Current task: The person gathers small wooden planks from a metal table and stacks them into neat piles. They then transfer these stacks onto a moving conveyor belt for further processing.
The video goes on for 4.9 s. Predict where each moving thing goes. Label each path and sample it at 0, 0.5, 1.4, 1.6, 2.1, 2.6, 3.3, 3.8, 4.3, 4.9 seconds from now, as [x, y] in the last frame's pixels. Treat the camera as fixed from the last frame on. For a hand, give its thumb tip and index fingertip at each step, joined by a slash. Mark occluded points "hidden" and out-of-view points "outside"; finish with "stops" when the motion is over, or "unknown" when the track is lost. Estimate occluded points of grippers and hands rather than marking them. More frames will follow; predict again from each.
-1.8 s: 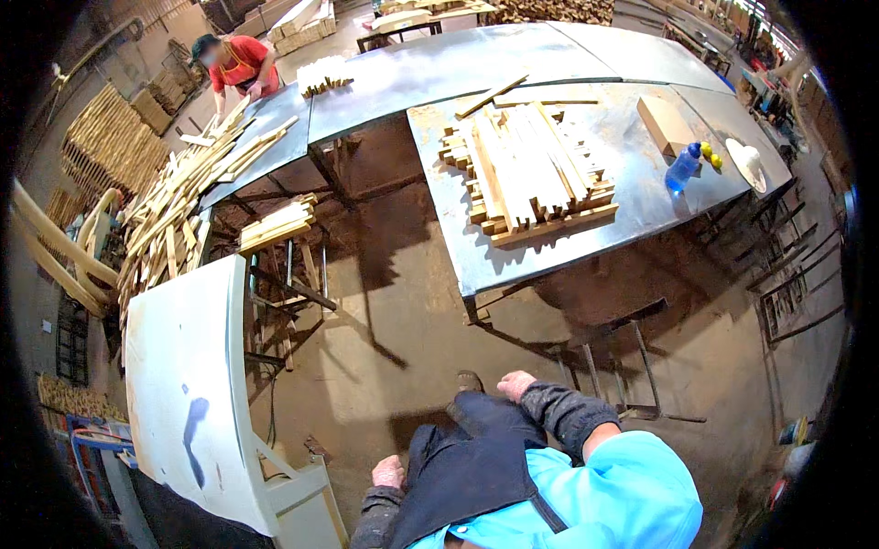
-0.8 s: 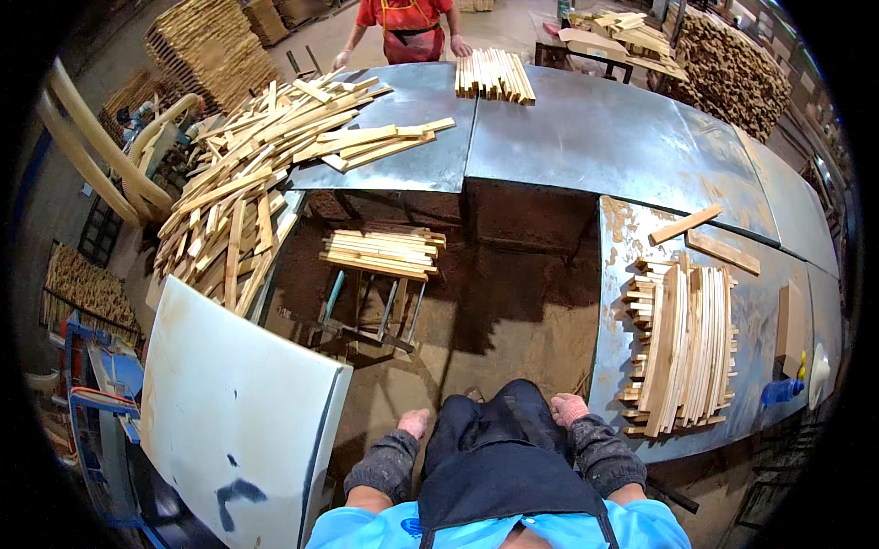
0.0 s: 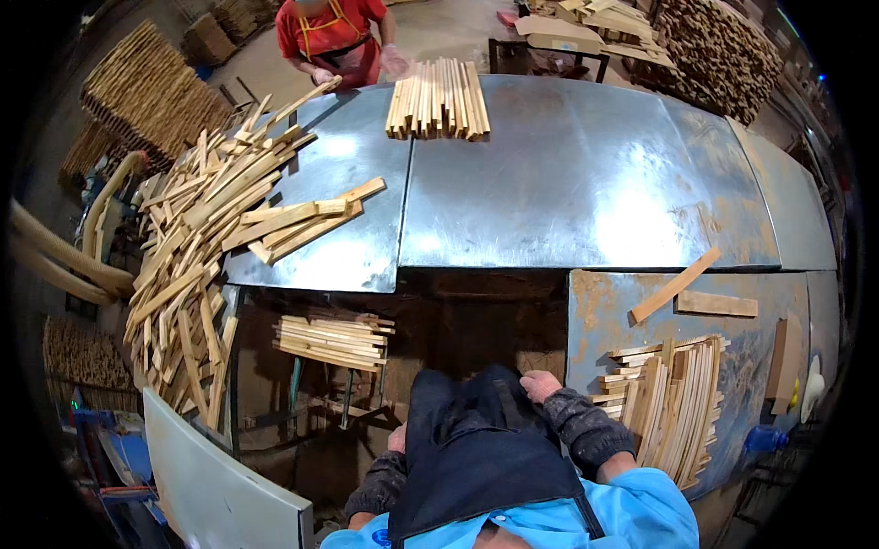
left hand: [420, 432]/[416, 423] [408, 387]/[408, 384] [396, 341]/[404, 352] [408, 338]/[415, 347] [418, 321]/[421, 327] [415, 316]/[417, 324] [408, 237]/[410, 243] [402, 165]/[397, 168] [385, 119]/[359, 124] [411, 117]/[394, 116]
right hand: [524, 384]/[524, 388] [508, 330]/[512, 329] [506, 172]/[518, 162] [498, 156]/[510, 148] [480, 134]/[492, 131] [472, 127]/[481, 125] [466, 124]/[475, 123] [461, 125]/[476, 121] [462, 110]/[482, 109] [465, 109]/[486, 107]

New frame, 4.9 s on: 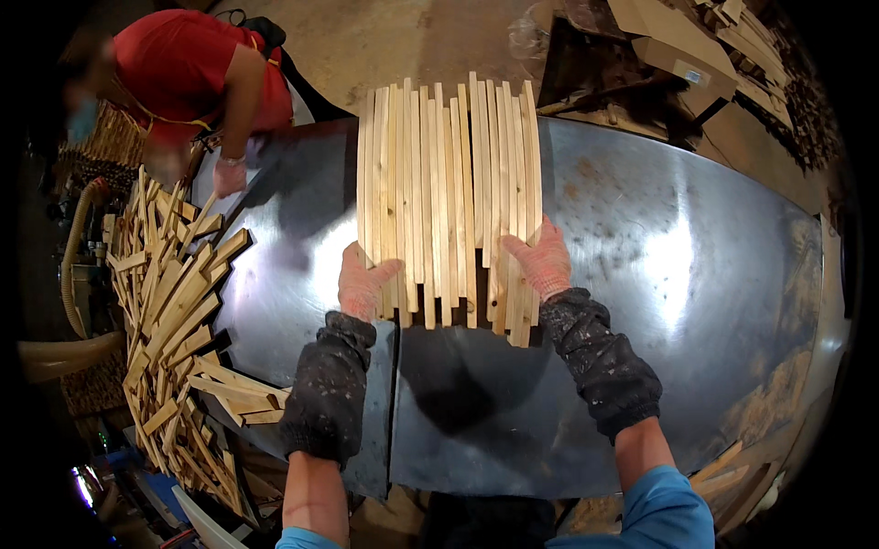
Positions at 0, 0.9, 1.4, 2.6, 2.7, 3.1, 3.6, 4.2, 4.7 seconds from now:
bundle of pale wooden planks: [449, 206] [503, 400] [500, 393] [502, 444] [499, 450] [459, 514] outside outside outside
left hand: [400, 263]/[370, 241] [439, 453]/[429, 437] [443, 408]/[415, 380] [467, 462]/[462, 433] [463, 466]/[457, 438] [433, 541]/[414, 517] outside outside outside
right hand: [504, 240]/[542, 217] [572, 426]/[587, 403] [568, 355]/[586, 344] [570, 408]/[580, 390] [566, 412]/[575, 393] [528, 485]/[531, 461] outside outside outside

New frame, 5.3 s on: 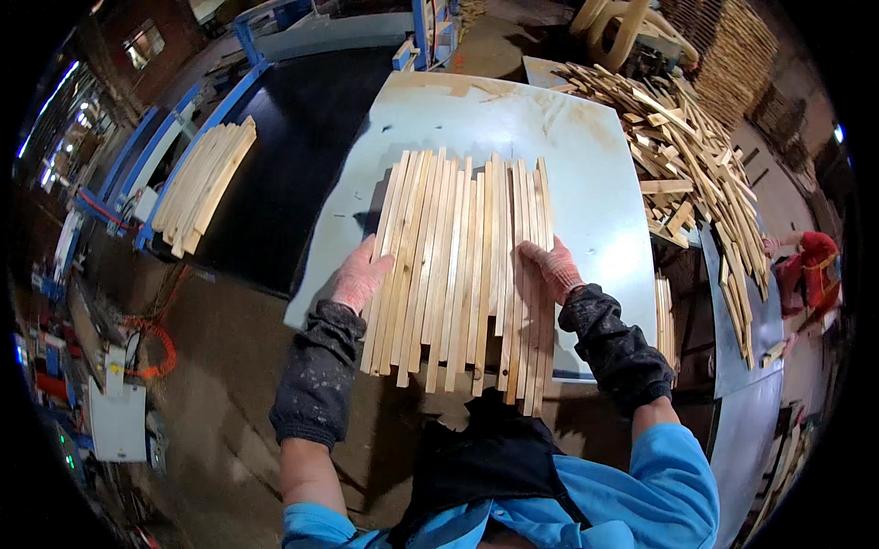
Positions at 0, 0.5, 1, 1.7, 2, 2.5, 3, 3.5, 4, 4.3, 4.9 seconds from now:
bundle of pale wooden planks: [460, 272] [445, 267] [330, 216] [266, 204] [266, 203] [266, 202] [255, 205] [256, 200] [258, 204] [257, 203] [242, 192]
left hand: [394, 257]/[387, 241] [391, 257]/[376, 225] [297, 215]/[282, 195] [240, 202]/[226, 184] [248, 193]/[238, 175] [276, 215]/[278, 186] [237, 211]/[244, 193] [251, 253]/[248, 219] [247, 260]/[243, 224] [248, 261]/[245, 225] [225, 226]/[233, 217]
right hand: [520, 244]/[531, 238] [518, 257]/[544, 275] [382, 212]/[413, 223] [290, 203]/[323, 200] [295, 198]/[328, 196] [318, 200]/[338, 202] [313, 207]/[337, 200] [288, 168]/[297, 150] [299, 140]/[297, 127] [287, 144]/[290, 136] [283, 142]/[311, 121]

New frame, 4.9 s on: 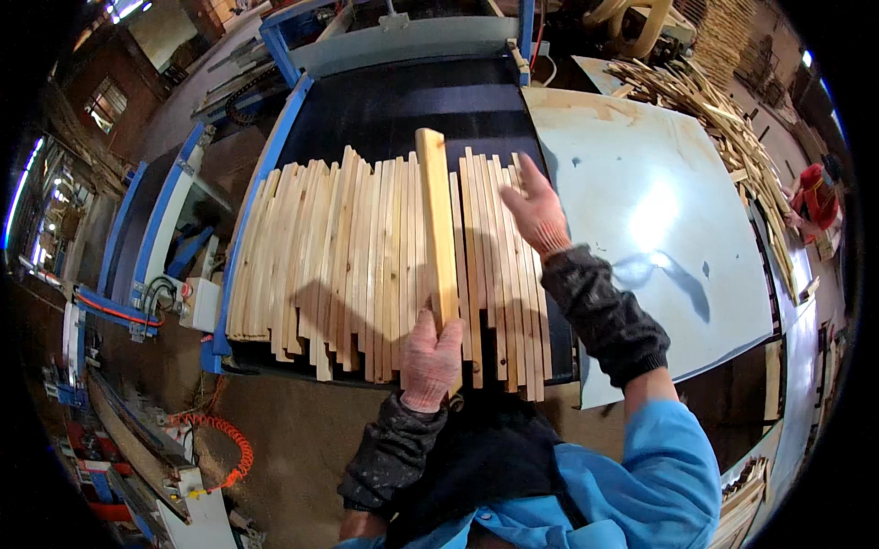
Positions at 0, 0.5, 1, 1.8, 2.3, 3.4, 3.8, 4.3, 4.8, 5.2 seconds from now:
bundle of pale wooden planks: [464, 268] [437, 269] [464, 269] stops
single pale wooden plank: [441, 254] [396, 317] [456, 359] [571, 400] [651, 413] [764, 398] [772, 386] [784, 391] stops
left hand: [457, 322]/[452, 304] [392, 355]/[427, 361] [442, 414]/[454, 410] [520, 451]/[527, 413] [604, 449]/[619, 415] [764, 405]/[765, 401] [775, 390]/[773, 386] [782, 398]/[783, 395] stops
right hand: [503, 190]/[521, 160] [506, 262]/[529, 247] [487, 290]/[469, 272] [620, 376]/[604, 352] [687, 393]/[671, 394] [771, 415]/[773, 412] [771, 416]/[767, 415] [770, 444]/[763, 459] [765, 457]/[759, 472] [764, 457]/[760, 465]

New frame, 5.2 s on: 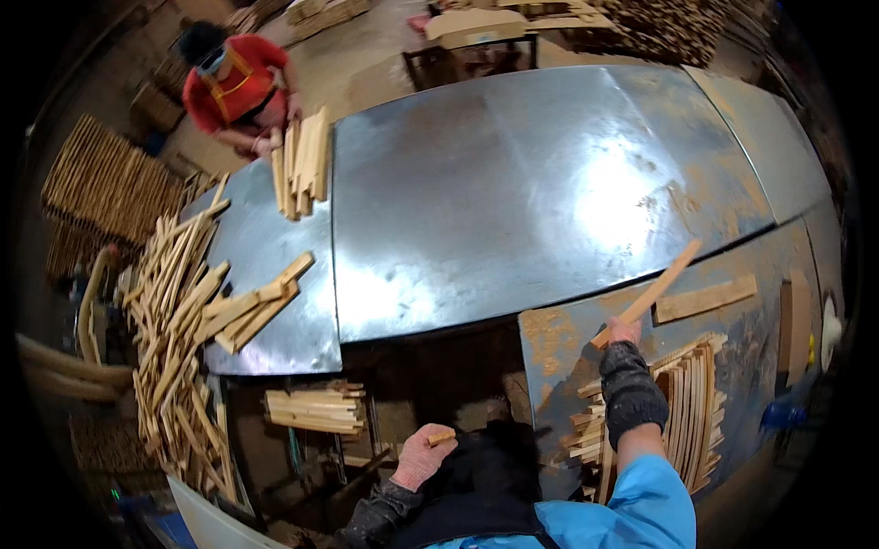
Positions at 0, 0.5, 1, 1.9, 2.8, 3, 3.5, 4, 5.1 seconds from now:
single pale wooden plank: [445, 439] [383, 451] [329, 529] outside outside outside outside outside outside
flat orange-brown wooden plank: [650, 294] [410, 363] [271, 499] [260, 528] [248, 545] outside outside outside outside
left hand: [456, 442]/[451, 431] [370, 439]/[368, 431] [292, 513]/[291, 497] [282, 535]/[274, 520] outside outside outside outside outside
right hand: [614, 323]/[629, 318] [469, 432]/[467, 412] [386, 529]/[367, 500] outside/[369, 523] outside/[338, 532] outside/[347, 533] [370, 544]/[360, 535] [386, 527]/[365, 524] outside/[436, 539]

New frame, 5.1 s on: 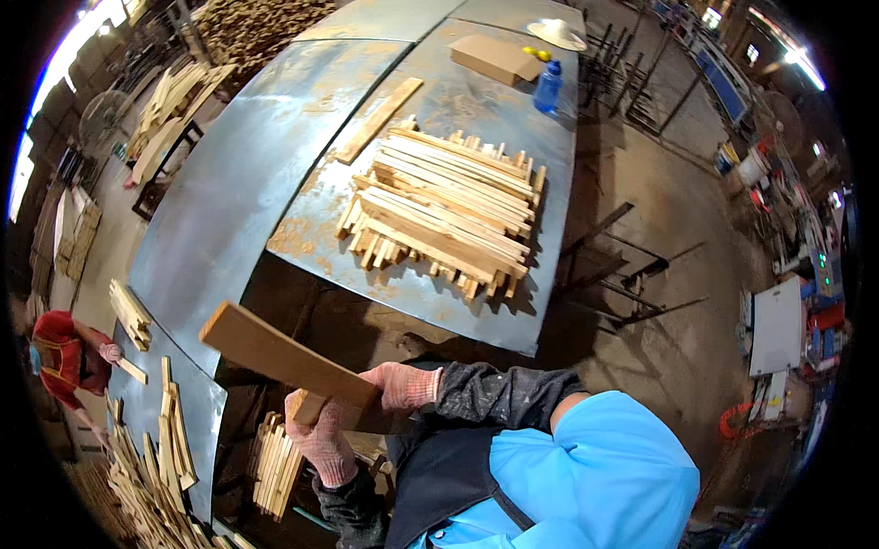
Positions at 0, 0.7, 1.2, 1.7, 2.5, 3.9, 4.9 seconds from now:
single pale wooden plank: [336, 416] [470, 345] [489, 347] [478, 344] outside outside hidden
flat orange-brown wooden plank: [295, 364] [567, 232] [557, 202] [557, 195] [645, 337] stops
left hand: [333, 400]/[312, 390] [415, 345]/[406, 342] [433, 361]/[422, 358] [440, 372]/[430, 371] outside outside outside
right hand: [374, 413]/[344, 397] [522, 281]/[524, 277] [540, 238]/[552, 237] [555, 240]/[559, 236] [532, 455]/[507, 469] outside [570, 530]/[551, 536]

